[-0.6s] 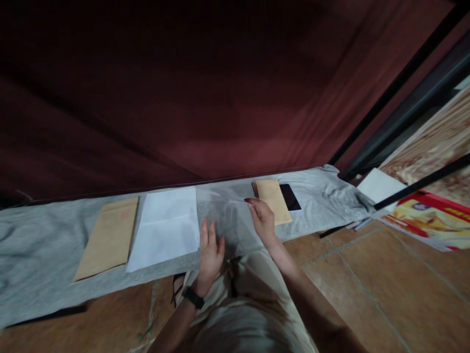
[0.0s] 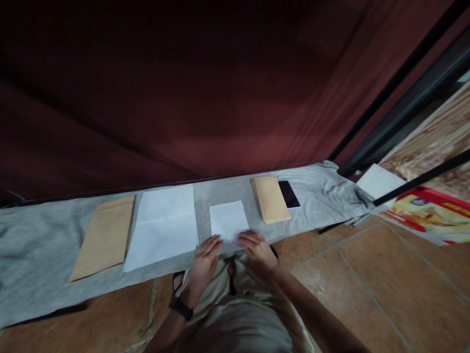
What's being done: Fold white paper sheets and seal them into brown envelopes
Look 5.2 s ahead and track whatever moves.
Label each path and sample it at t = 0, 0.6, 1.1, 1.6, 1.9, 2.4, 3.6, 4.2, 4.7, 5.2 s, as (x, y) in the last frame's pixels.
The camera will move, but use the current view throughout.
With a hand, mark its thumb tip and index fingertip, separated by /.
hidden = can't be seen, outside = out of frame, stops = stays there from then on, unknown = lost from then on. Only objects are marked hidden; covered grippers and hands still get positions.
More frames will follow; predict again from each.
folded white paper sheet: (229, 226) (229, 227) (227, 221) (227, 222) (226, 222) (225, 219) stops
left hand: (215, 254)/(225, 243) (211, 252)/(220, 246) (214, 239)/(216, 240) (217, 241)/(219, 240) (215, 235)/(215, 239) (212, 228)/(209, 229) (211, 223)/(207, 221) (224, 226)/(216, 215) stops
right hand: (245, 248)/(235, 244) (253, 240)/(243, 238) (245, 229)/(245, 233) (242, 230)/(242, 230) (239, 223)/(241, 223) (236, 214)/(240, 214) (228, 219)/(230, 207) (232, 217)/(233, 205) (221, 222)/(219, 212) (232, 216)/(233, 205)

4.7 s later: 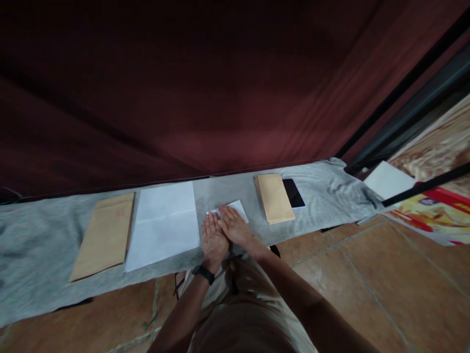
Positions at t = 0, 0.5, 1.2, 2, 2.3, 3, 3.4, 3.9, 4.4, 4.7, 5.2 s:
left hand: (221, 230)/(216, 214) (224, 227)/(216, 214) (234, 235)/(232, 221) (221, 224)/(221, 209) (225, 224)/(222, 220) (214, 222)/(215, 218) (216, 223)/(215, 216) (232, 223)/(223, 211) (224, 226)/(216, 213) stops
right hand: (223, 221)/(222, 210) (234, 215)/(235, 203) (244, 213)/(244, 202) (238, 216)/(232, 213) (237, 219)/(234, 215) (244, 219)/(240, 209) (227, 227)/(226, 214) (234, 224)/(230, 211) (240, 220)/(241, 207) (241, 220)/(241, 206) (235, 225)/(235, 211)

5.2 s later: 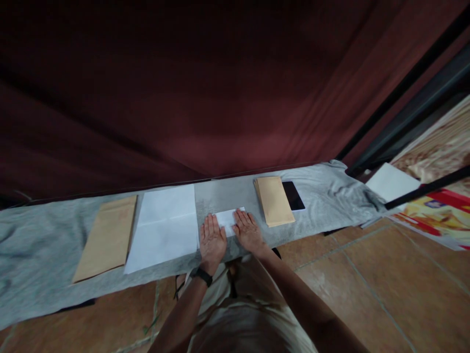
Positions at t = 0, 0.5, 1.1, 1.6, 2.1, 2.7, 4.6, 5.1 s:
left hand: (221, 230)/(214, 216) (241, 226)/(235, 214) (227, 232)/(219, 218) (233, 236)/(221, 222) (235, 231)/(230, 218) (218, 230)/(213, 222) (232, 227)/(225, 214) (232, 227)/(225, 214)
right hand: (234, 227)/(234, 214) (241, 227)/(237, 213) (244, 225)/(244, 212) (247, 221)/(247, 218) (239, 217)/(235, 220) (246, 221)/(244, 212) unknown

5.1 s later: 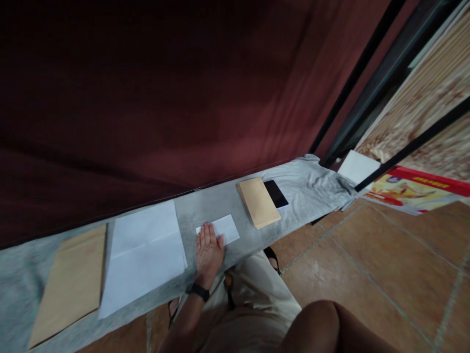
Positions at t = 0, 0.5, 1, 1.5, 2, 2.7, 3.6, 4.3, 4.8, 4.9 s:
left hand: (221, 238)/(211, 225) (220, 240)/(212, 227) (217, 241)/(212, 226) (208, 245)/(198, 232) (220, 239)/(212, 226) (211, 245)/(201, 234) (209, 242)/(198, 232) (208, 244)/(202, 234) (203, 241)/(198, 226) (201, 240)/(198, 224)

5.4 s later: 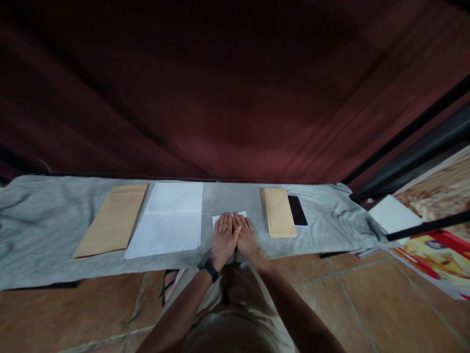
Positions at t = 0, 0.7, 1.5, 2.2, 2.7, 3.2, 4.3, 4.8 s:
folded white paper sheet: (231, 222) (232, 225) (233, 226) (228, 217) (231, 225) (235, 226) (249, 217) (247, 225)
left hand: (238, 228)/(232, 217) (227, 234)/(219, 220) (229, 237)/(221, 221) (225, 225)/(228, 220) (219, 227)/(215, 222) (218, 232)/(220, 232) (176, 218)/(171, 216) unknown
right hand: (235, 231)/(231, 218) (239, 228)/(243, 215) (246, 223)/(246, 226) (249, 221)/(247, 219) (247, 223)/(246, 223) (228, 233)/(229, 221) (251, 223)/(248, 217) (252, 226)/(255, 220)

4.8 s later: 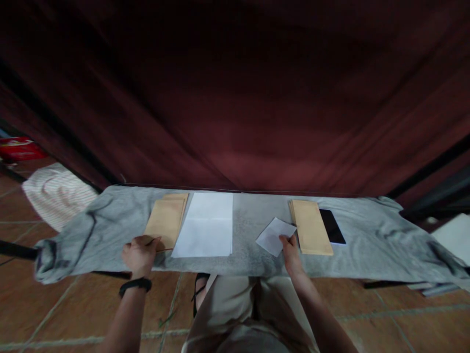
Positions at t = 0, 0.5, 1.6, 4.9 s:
brown envelope: (168, 223) (170, 224) (242, 247) (244, 274)
right hand: (282, 238)/(284, 231) (263, 251)/(263, 242) (265, 255)/(262, 250) (274, 285)/(272, 290)

